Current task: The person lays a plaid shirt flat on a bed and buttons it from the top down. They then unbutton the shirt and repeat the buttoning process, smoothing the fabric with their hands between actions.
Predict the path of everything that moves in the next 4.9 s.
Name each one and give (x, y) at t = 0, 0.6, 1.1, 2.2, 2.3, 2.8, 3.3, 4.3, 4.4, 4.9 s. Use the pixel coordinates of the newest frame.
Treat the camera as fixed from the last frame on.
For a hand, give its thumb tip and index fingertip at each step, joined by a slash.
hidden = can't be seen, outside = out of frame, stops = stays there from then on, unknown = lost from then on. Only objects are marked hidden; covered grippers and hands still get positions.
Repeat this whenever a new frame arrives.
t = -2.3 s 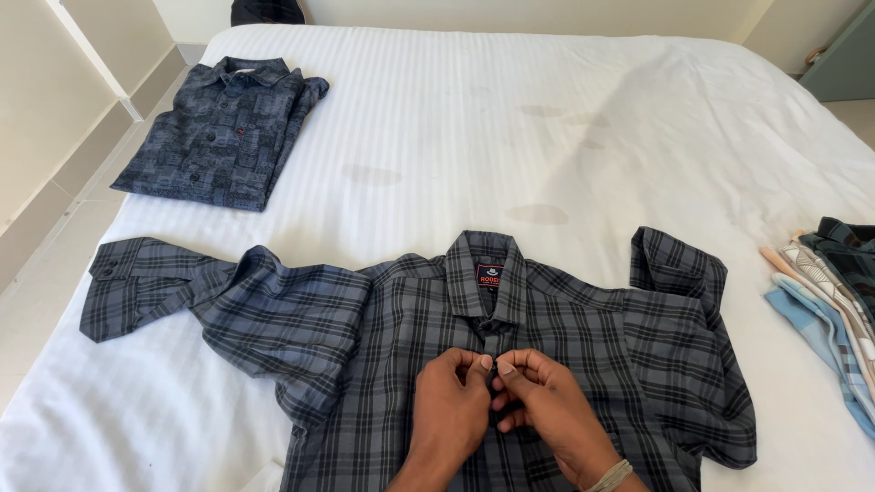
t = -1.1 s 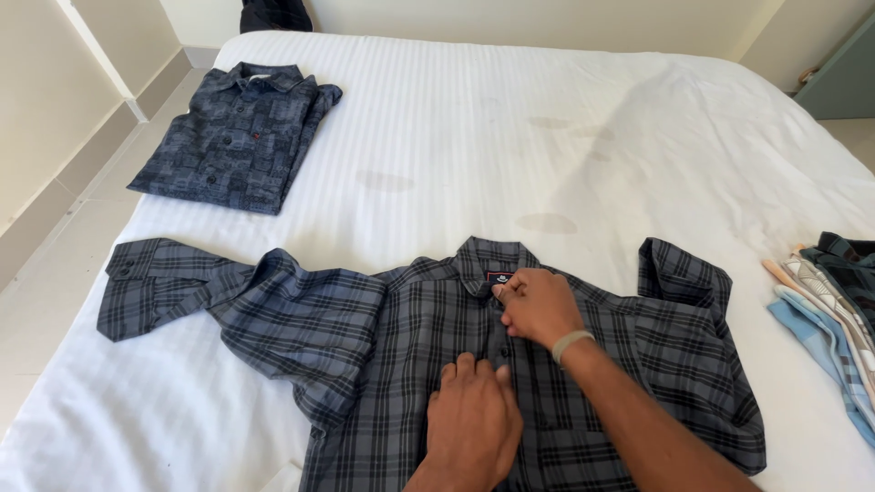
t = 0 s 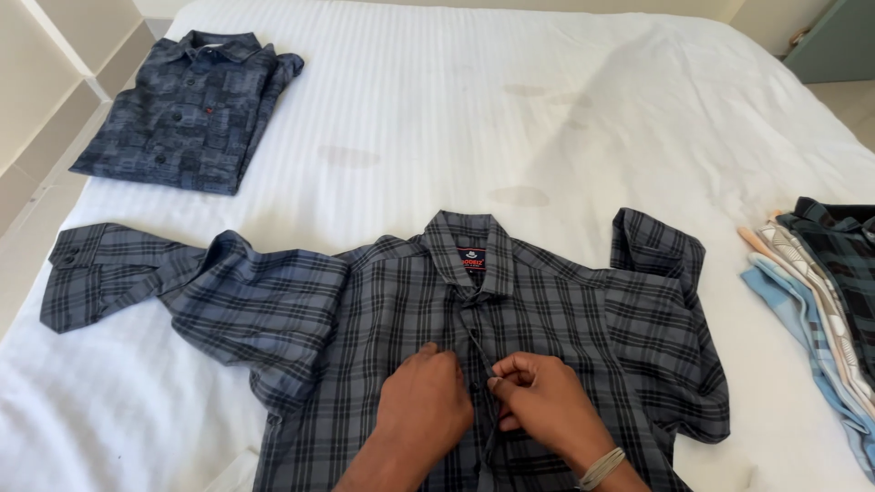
left hand: (452, 391)/(452, 386) (478, 377)/(465, 389) (481, 374)/(473, 392) (485, 370)/(474, 391) (481, 371)/(472, 389) (478, 374)/(469, 393) (474, 378)/(464, 393) (480, 377)/(471, 384) (462, 376)/(454, 376) (300, 255)/(294, 242)
right hand: (492, 381)/(491, 382) (494, 380)/(490, 382) (494, 378)/(488, 385) (492, 378)/(484, 380) (489, 378)/(481, 379) (490, 381)/(493, 359) (490, 384)/(488, 360) (493, 374)/(486, 359) (502, 370)/(494, 353) (617, 261)/(623, 267)

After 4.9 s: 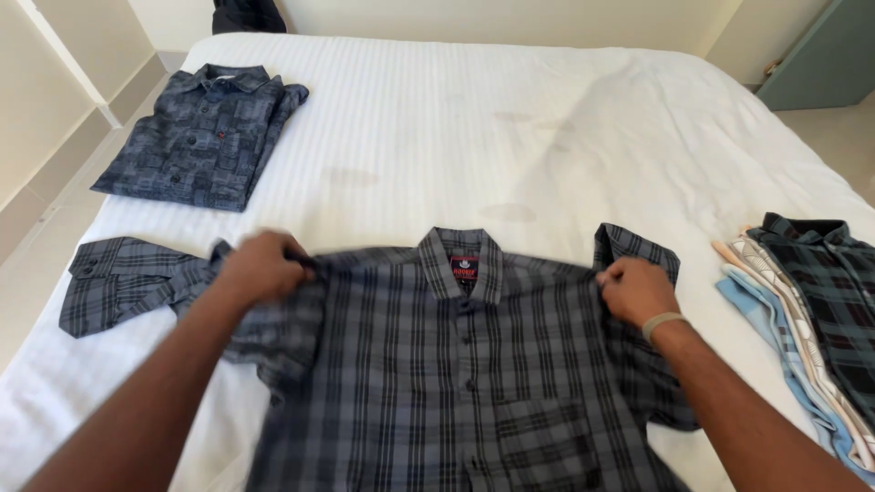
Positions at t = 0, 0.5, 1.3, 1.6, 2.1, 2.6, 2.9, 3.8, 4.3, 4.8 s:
dark grey plaid shirt: (468, 366) (466, 364) (458, 373) (446, 377) (444, 377) (467, 378) (479, 390) (463, 368) stops
left hand: (306, 276)/(301, 264) (424, 316)/(433, 299) (435, 341)/(444, 251) (444, 347)/(445, 250) (431, 318)/(452, 282) (437, 330)/(459, 289) (445, 402)/(458, 336) (470, 449)/(464, 449) (473, 434)/(464, 437) (468, 434)/(465, 434)
right hand: (600, 279)/(606, 284) (483, 285)/(476, 273) (464, 328)/(454, 289) (455, 349)/(476, 304) (456, 364)/(464, 321) (451, 470)/(460, 414) outside/(467, 459) (490, 433)/(492, 438) (487, 429)/(484, 431) (486, 441)/(479, 429)

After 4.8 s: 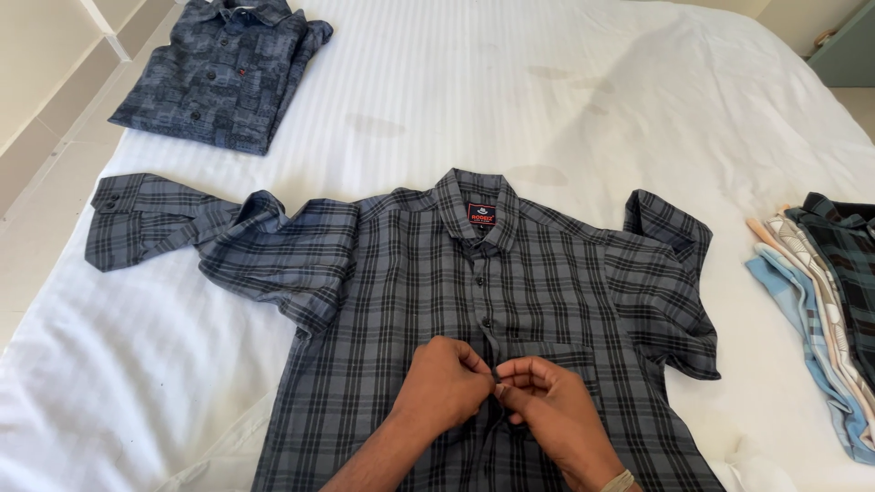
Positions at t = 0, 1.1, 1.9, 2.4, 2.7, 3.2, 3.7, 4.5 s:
right hand: (500, 390)/(493, 379) (510, 375)/(497, 372) (498, 386)/(489, 377) (495, 378)/(507, 359) (497, 381)/(501, 365) (497, 382)/(497, 359) (495, 381)/(498, 363) (492, 372)/(493, 371)

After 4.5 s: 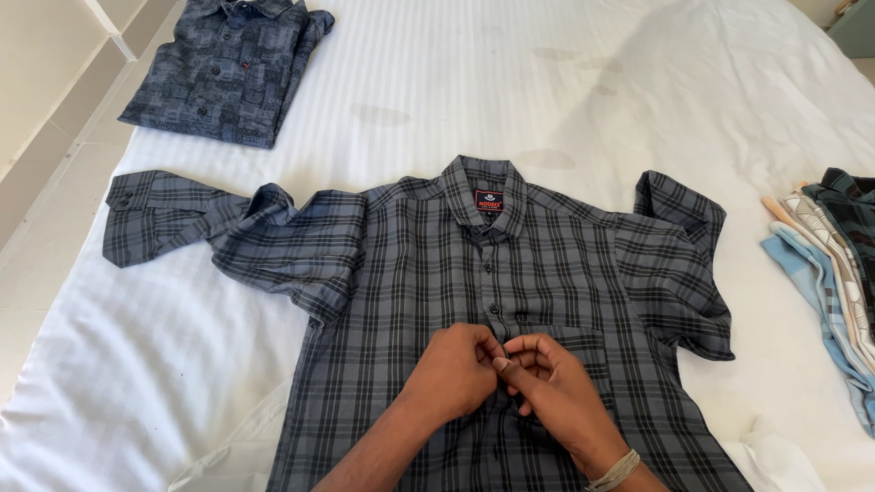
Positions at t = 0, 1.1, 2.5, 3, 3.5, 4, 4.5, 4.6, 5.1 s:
left hand: (495, 365)/(496, 366) (489, 368)/(489, 366) (495, 367)/(487, 362) (499, 359)/(487, 376) stops
right hand: (501, 357)/(502, 356) (517, 360)/(506, 355) (507, 366)/(503, 378) (508, 366)/(505, 381) (513, 373)/(506, 383) (516, 364)/(507, 378) (510, 363)/(505, 383) (510, 363)/(508, 384) (510, 369)/(511, 389)

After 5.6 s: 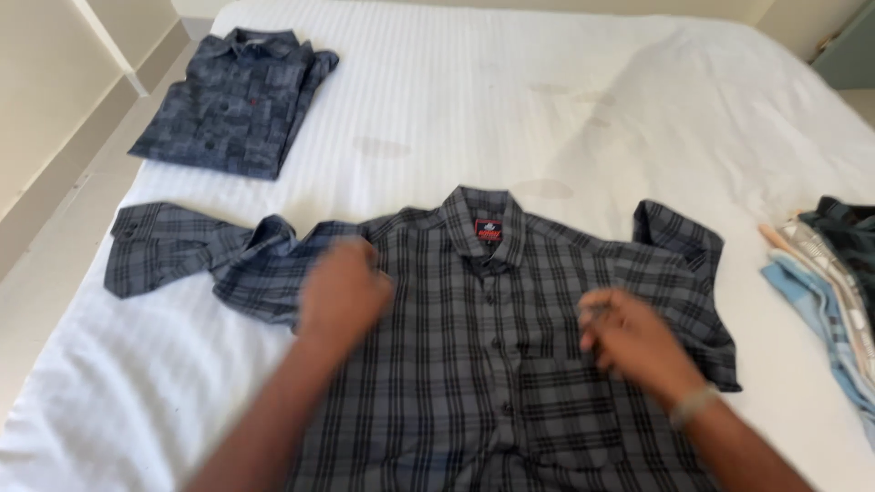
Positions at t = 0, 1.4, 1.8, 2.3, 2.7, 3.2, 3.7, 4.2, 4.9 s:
dark grey plaid shirt: (495, 342) (503, 311) stops
left hand: (385, 284)/(376, 261) (472, 419)/(476, 395) (479, 415)/(478, 403) (508, 424)/(496, 414) (501, 421)/(495, 424) (495, 430)/(497, 431) (520, 424)/(490, 367) (497, 417)/(502, 393) (505, 428)/(506, 407)
right hand: (583, 315)/(584, 311) (525, 431)/(515, 400) (506, 424)/(524, 407) (524, 415)/(529, 414) (526, 434)/(527, 422) (520, 439)/(522, 434) (528, 448)/(520, 435) (525, 435)/(529, 433) (527, 430)/(521, 433)

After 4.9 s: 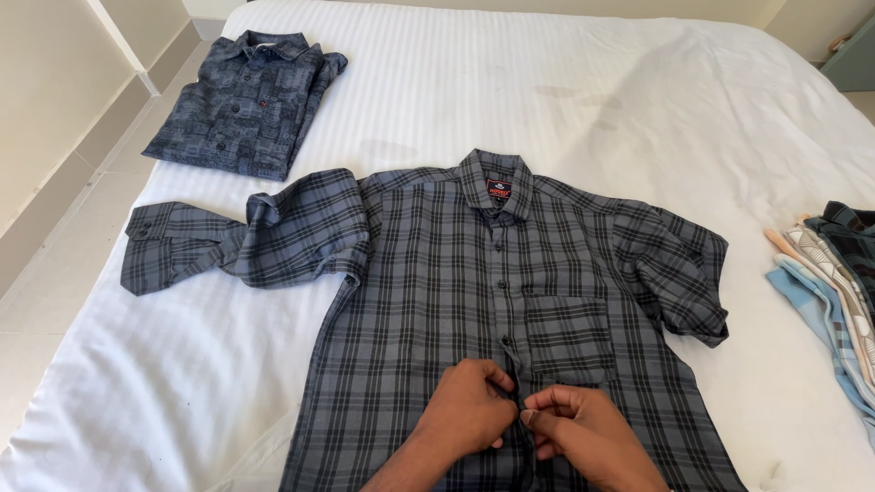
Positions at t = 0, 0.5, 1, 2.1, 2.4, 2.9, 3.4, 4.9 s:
left hand: (506, 411)/(507, 391) (507, 402)/(498, 381) (510, 402)/(497, 383) (511, 393)/(496, 390) (507, 405)/(493, 407) (507, 413)/(497, 399) (502, 404)/(495, 389) (507, 405)/(502, 375)
right hand: (527, 415)/(522, 418) (527, 407)/(521, 413) (524, 399)/(518, 409) (522, 399)/(515, 406) (522, 403)/(513, 412) (523, 408)/(517, 396) (519, 407)/(516, 392) (520, 397)/(518, 389)

